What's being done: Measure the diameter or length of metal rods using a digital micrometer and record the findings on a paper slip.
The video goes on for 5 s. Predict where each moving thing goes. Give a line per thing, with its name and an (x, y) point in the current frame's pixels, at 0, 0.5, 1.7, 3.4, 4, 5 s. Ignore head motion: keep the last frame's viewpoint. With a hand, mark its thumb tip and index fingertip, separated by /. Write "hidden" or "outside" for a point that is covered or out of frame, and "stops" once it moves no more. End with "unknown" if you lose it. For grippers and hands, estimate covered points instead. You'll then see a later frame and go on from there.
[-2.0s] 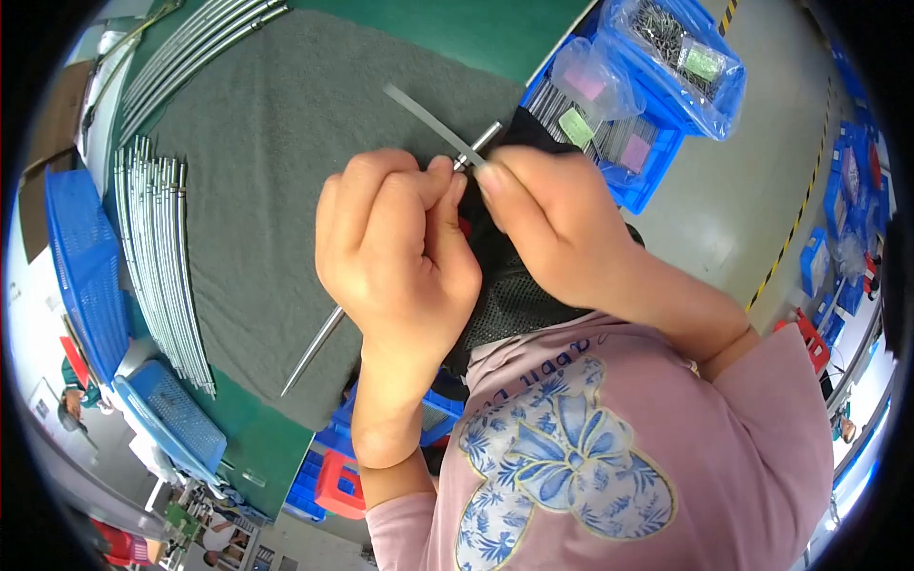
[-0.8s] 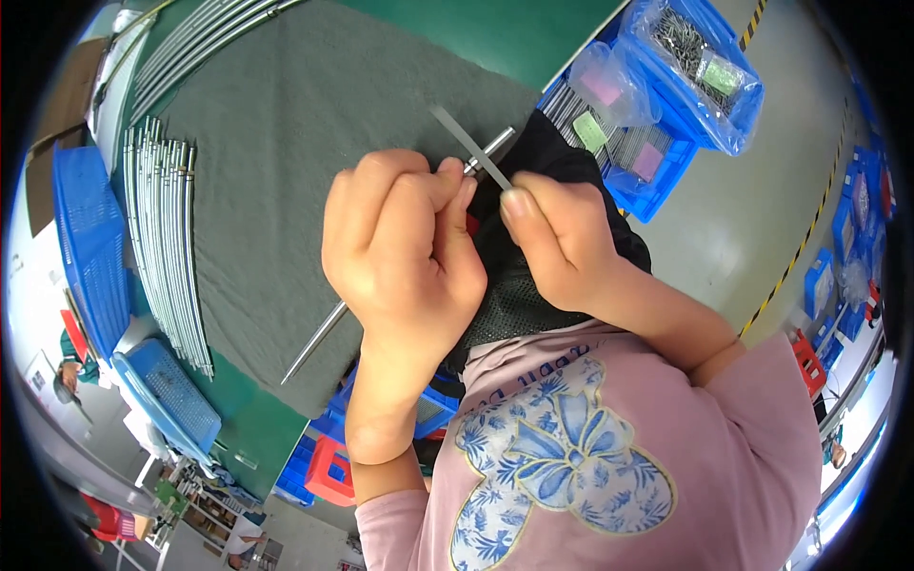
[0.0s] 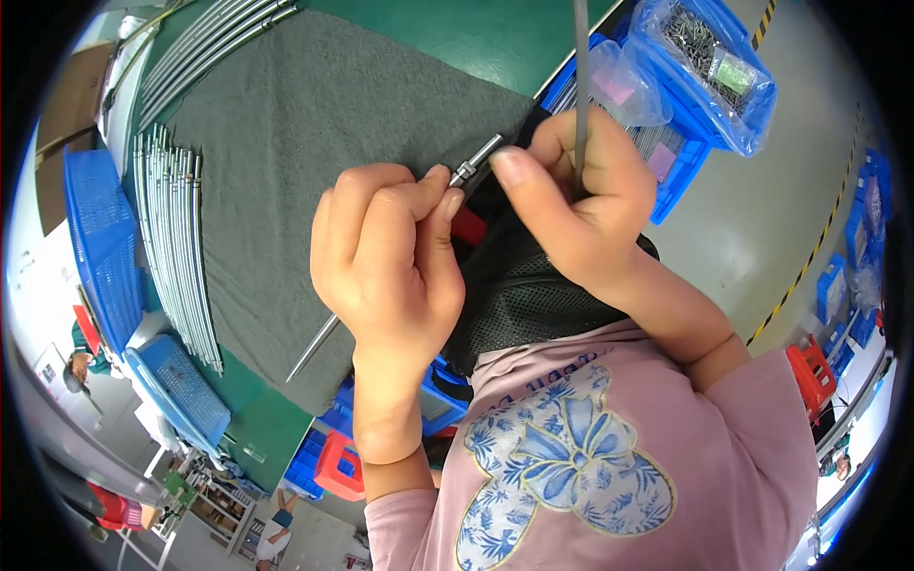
flat gray hand file: (581, 93) (607, 65) (500, 183) (484, 171) (503, 187) (537, 183)
left hand: (444, 193)/(432, 192) (457, 188)/(436, 185) (458, 196)/(446, 184) (460, 195)/(449, 207) (462, 191)/(450, 204) (454, 199)/(440, 196)
right hand: (496, 165)/(537, 171) (560, 125)/(568, 139) (521, 221)/(526, 229) (512, 214)/(522, 232) (521, 218)/(528, 234) (555, 224)/(551, 244)

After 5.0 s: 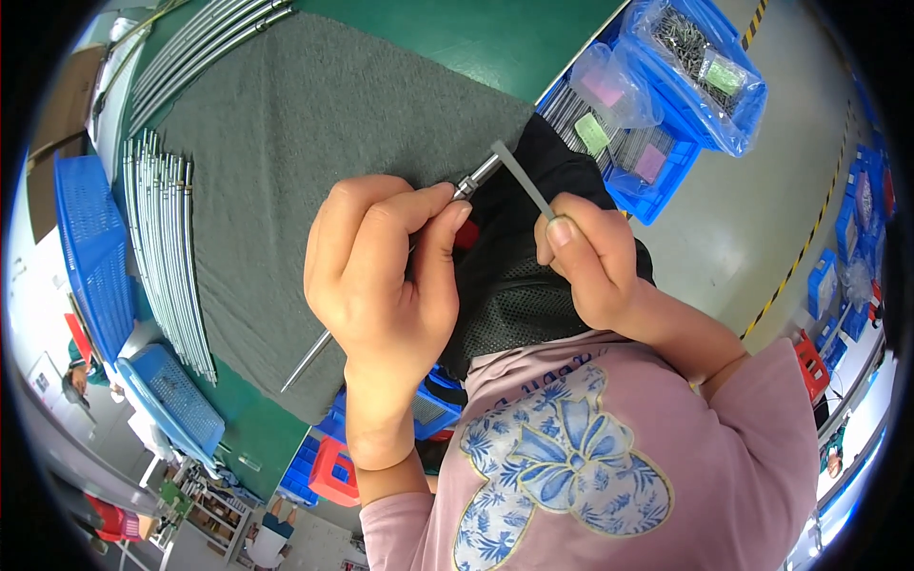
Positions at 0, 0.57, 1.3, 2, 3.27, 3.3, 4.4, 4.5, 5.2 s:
flat gray hand file: (531, 190) (574, 202) (471, 175) (455, 156) (525, 194) (524, 190) (485, 169) (497, 178) (488, 171)
right hand: (550, 231)/(546, 251) (552, 240)/(535, 227) (507, 218)/(505, 257) (497, 209)/(498, 243) (578, 264)/(548, 192) (576, 263)/(542, 194) (574, 265)/(500, 189) (583, 269)/(508, 195) (583, 270)/(508, 193)

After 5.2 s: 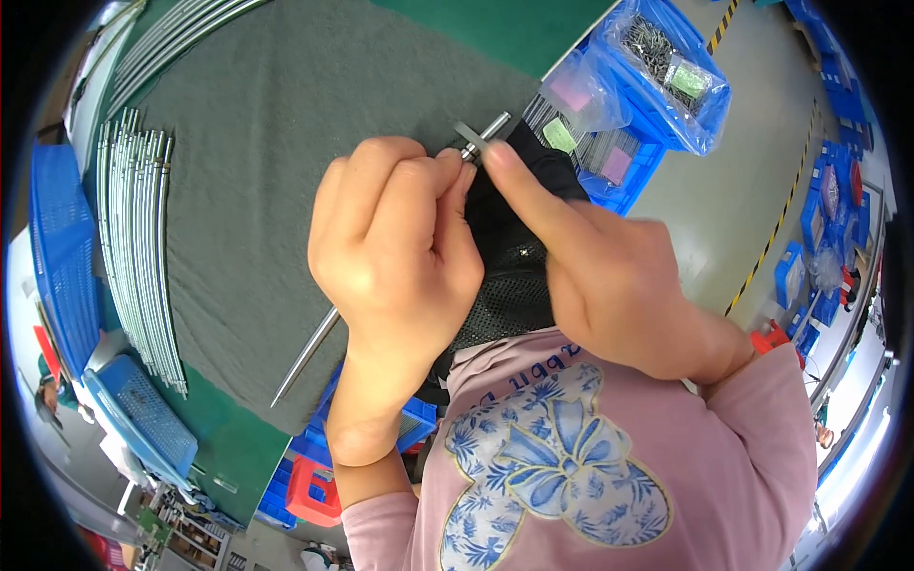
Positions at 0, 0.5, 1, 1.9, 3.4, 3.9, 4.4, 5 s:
flat gray hand file: (487, 150) (482, 152) (559, 167) (525, 166) (466, 130) (469, 131) (478, 140) (481, 144)
right hand: (577, 247)/(510, 167) (570, 241)/(503, 164) (586, 227)/(563, 157) (503, 153)/(509, 143) (505, 184)/(512, 223) (502, 178)/(504, 219) (505, 179)/(509, 222) (506, 191)/(510, 231)

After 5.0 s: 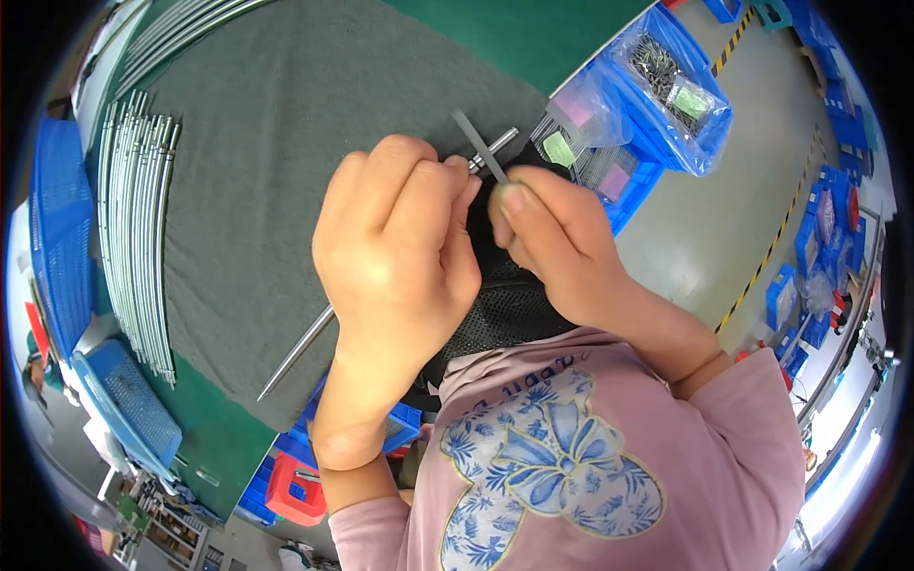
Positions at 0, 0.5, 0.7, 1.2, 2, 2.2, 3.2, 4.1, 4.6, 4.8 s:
flat gray hand file: (486, 154) (477, 141) (487, 153) (474, 139) (580, 144) (601, 152) (561, 117) (525, 168) (528, 161) (505, 136)
right hand: (507, 202)/(508, 241) (507, 194)/(510, 235) (508, 199)/(514, 240) (505, 197)/(507, 237) (500, 173)/(521, 178) (517, 158)/(546, 158) (593, 178)/(564, 122) (573, 219)/(523, 166) (583, 211)/(529, 161) (579, 207)/(527, 157)

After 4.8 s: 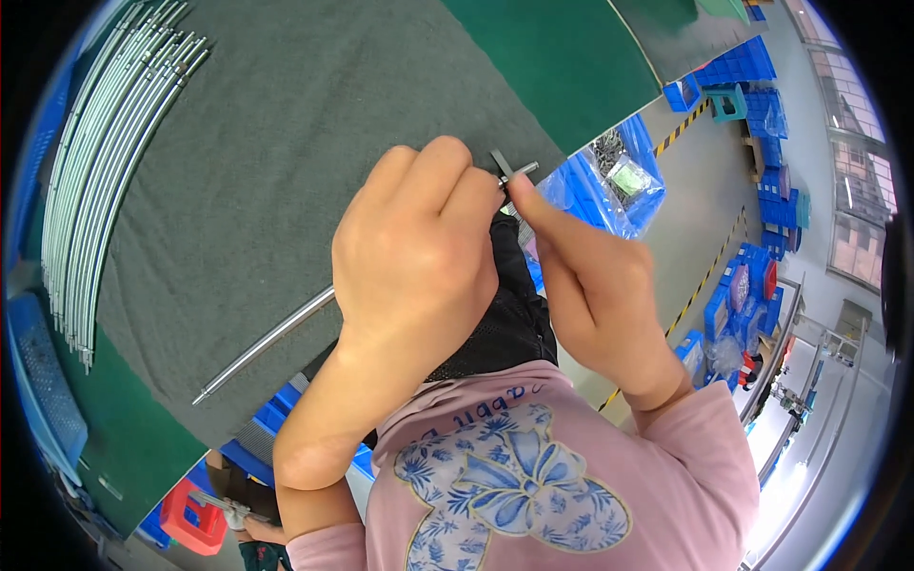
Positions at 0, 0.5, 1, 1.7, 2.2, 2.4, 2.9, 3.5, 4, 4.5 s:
steel rod with collar: (366, 268) (364, 269) (370, 269) (376, 264) (391, 278) (390, 289) (405, 311) (390, 287) (412, 263) (407, 268)
flat gray hand file: (514, 178) (510, 177) (539, 195) (505, 146) (549, 173) (559, 160) (620, 196) (648, 195) (670, 140) (651, 137)
left hand: (466, 219)/(472, 210) (465, 220)/(468, 213) (465, 208)/(473, 196) (465, 207)/(474, 194) (478, 220)/(477, 207) (483, 242)/(477, 224) (316, 378)/(340, 336) (282, 366)/(288, 286) (279, 408)/(261, 325) (291, 418)/(265, 334)
right hand: (561, 251)/(531, 200) (567, 252)/(533, 203) (584, 254)/(557, 204) (529, 198)/(512, 139) (538, 210)/(536, 180) (553, 205)/(542, 196) (589, 244)/(584, 236) (640, 200)/(632, 189) (657, 165)/(641, 160) (645, 164)/(626, 157)

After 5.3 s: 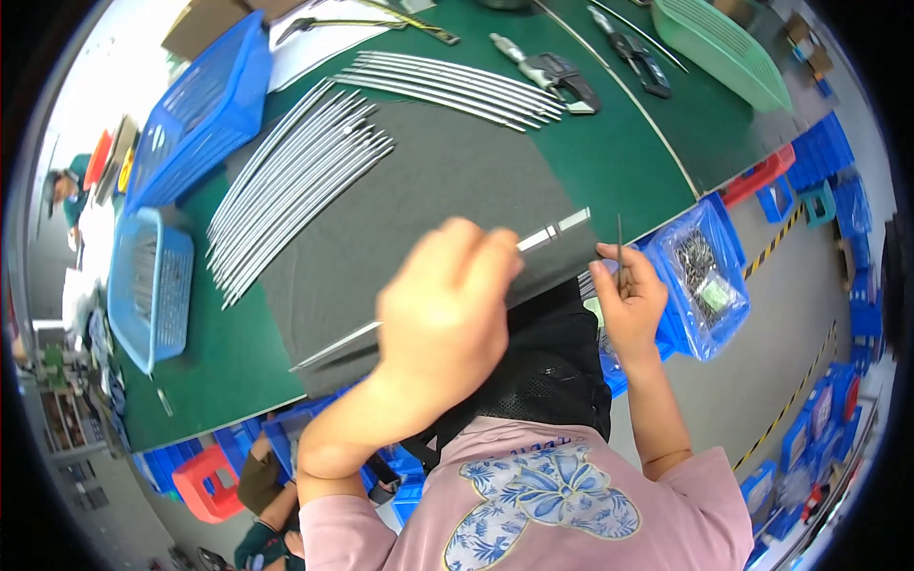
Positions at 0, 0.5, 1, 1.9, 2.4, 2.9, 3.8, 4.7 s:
steel rod with collar: (450, 283) (477, 303) (474, 301) (465, 300) (450, 316) (478, 290) stops
flat gray hand file: (620, 257) (617, 256) (637, 249) (636, 264) (588, 252) (615, 235) (580, 285) (588, 281)
left hand: (500, 269)/(498, 242) (537, 291)/(543, 266) (540, 287)/(550, 269) (536, 281)/(544, 266) (519, 290)/(520, 282) (542, 272)/(547, 262) stops
right hand: (597, 264)/(603, 249) (604, 271)/(597, 257) (637, 267)/(623, 251) (630, 284)/(639, 247) (586, 282)/(587, 233) (624, 286)/(616, 233) (599, 336)/(589, 285) (614, 338)/(597, 284)

